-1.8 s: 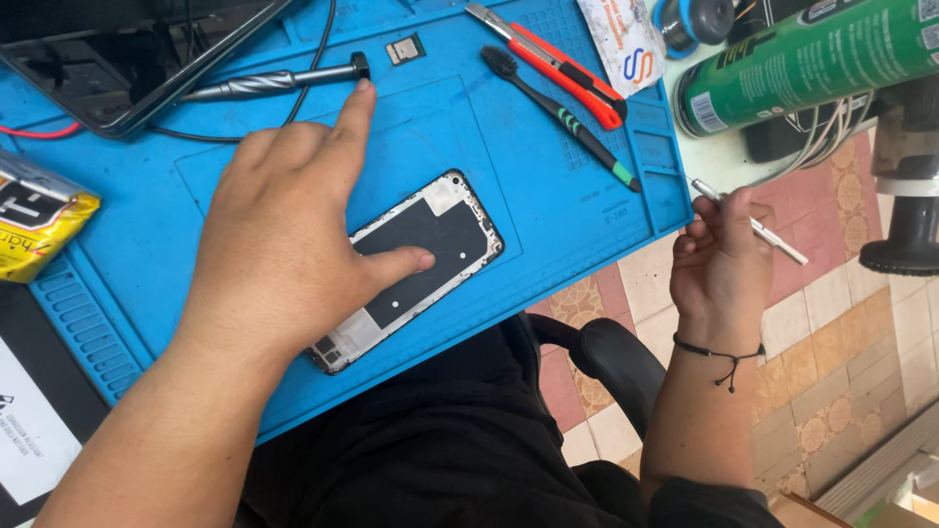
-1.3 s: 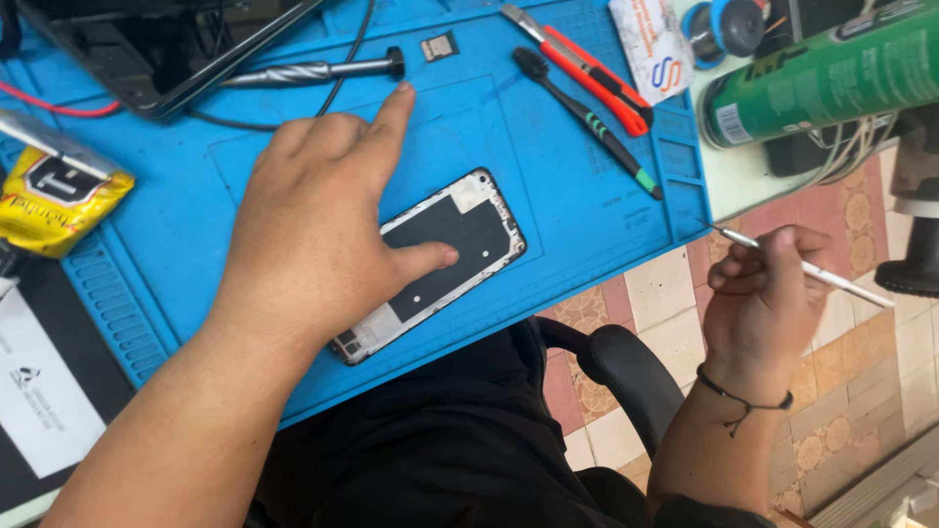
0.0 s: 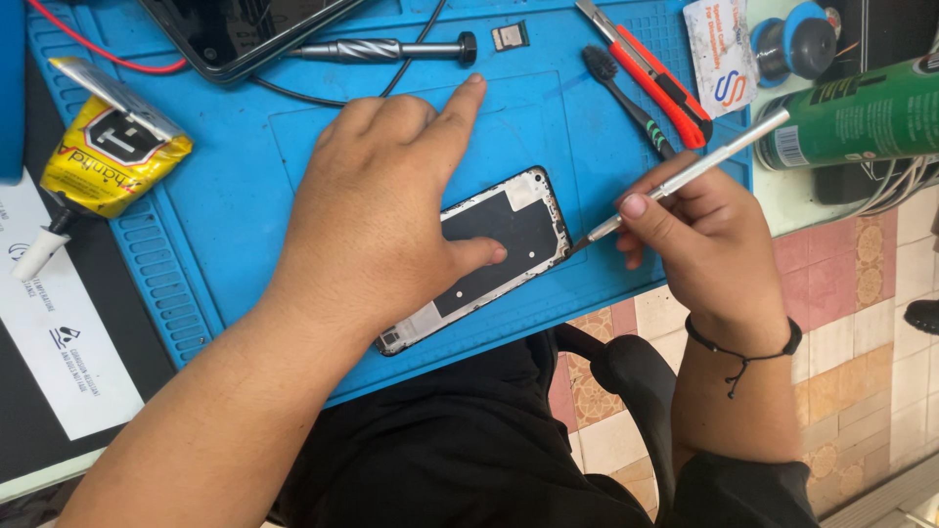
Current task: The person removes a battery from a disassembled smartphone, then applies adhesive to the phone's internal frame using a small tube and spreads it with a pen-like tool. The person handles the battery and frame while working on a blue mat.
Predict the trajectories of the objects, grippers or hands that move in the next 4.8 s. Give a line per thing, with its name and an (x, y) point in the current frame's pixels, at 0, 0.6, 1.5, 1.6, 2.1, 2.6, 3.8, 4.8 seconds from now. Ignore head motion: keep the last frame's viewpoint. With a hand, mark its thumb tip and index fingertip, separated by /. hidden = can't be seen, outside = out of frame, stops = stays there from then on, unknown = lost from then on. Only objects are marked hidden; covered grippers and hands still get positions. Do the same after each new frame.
silver precision knife: (678, 180) (639, 246) (562, 308) (551, 329) (541, 383) (542, 360) (513, 419) (450, 410)
left hand: (495, 263)/(472, 80) (498, 258)/(479, 80) (485, 234)/(491, 70) (485, 231)/(492, 68) (488, 232)/(495, 71) (491, 236)/(494, 75) (491, 242)/(486, 67) (513, 171)/(493, 52)
right hand: (633, 205)/(637, 205) (593, 253)/(597, 252) (508, 322)/(517, 311) (497, 336)/(509, 321) (480, 365)/(507, 355) (487, 350)/(503, 341) (456, 386)/(480, 366) (400, 364)/(432, 356)

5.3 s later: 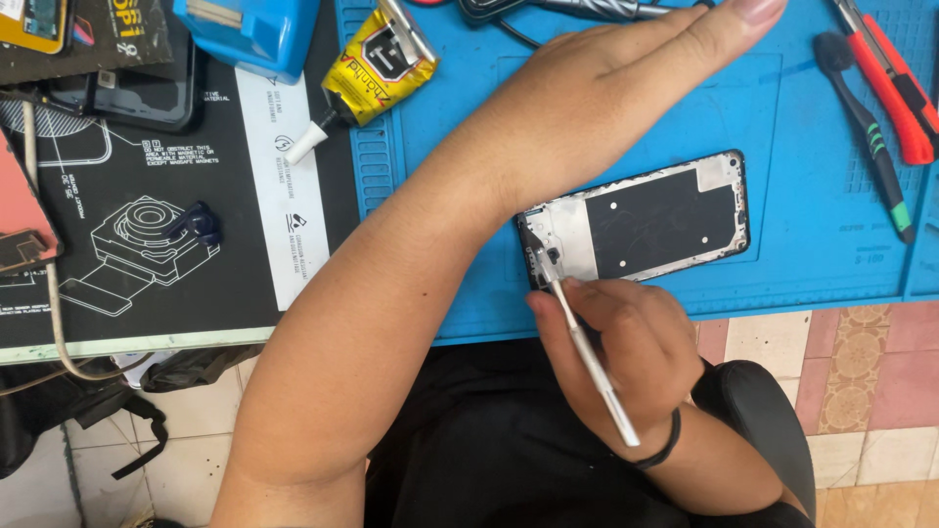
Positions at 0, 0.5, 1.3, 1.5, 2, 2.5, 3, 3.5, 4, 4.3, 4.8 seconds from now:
silver precision knife: (587, 349) (784, 337) outside outside (836, 365) (708, 357) (672, 362) (669, 376) (666, 378) (672, 377) (691, 364)
left hand: (754, 11)/(744, 23) (734, 101)/(689, 40) (645, 192)/(647, 36) (644, 194)/(652, 36) (607, 231)/(694, 50) (613, 225)/(700, 54) stops
right hand: (536, 295)/(580, 296) (772, 337)/(764, 315) outside outside (780, 363)/(786, 345) (638, 338)/(653, 320) (603, 337)/(624, 324) (602, 342)/(621, 329) (597, 343)/(617, 329) (607, 341)/(622, 327) (642, 336)/(653, 320)

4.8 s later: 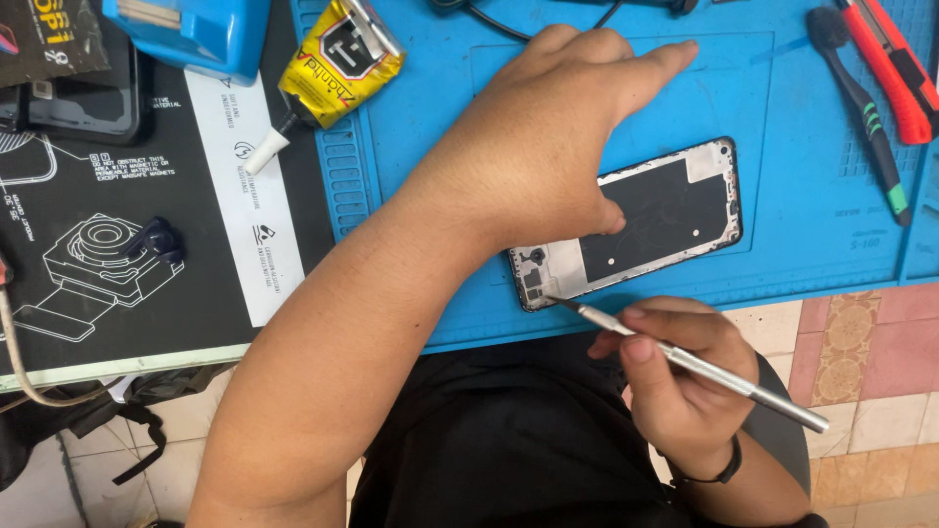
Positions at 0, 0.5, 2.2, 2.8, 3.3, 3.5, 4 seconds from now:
silver precision knife: (687, 361) outside outside stops
yellow-backed replacement screen: hidden hidden outside (17, 56) (484, 266) (489, 279) (519, 310)
left hand: (604, 221)/(685, 42) (613, 210)/(678, 40) outside (86, 159)/outside (482, 347)/(478, 247) (491, 351)/(492, 256) (496, 359)/(505, 269)
right hand: (636, 334)/(646, 316) outside unknown

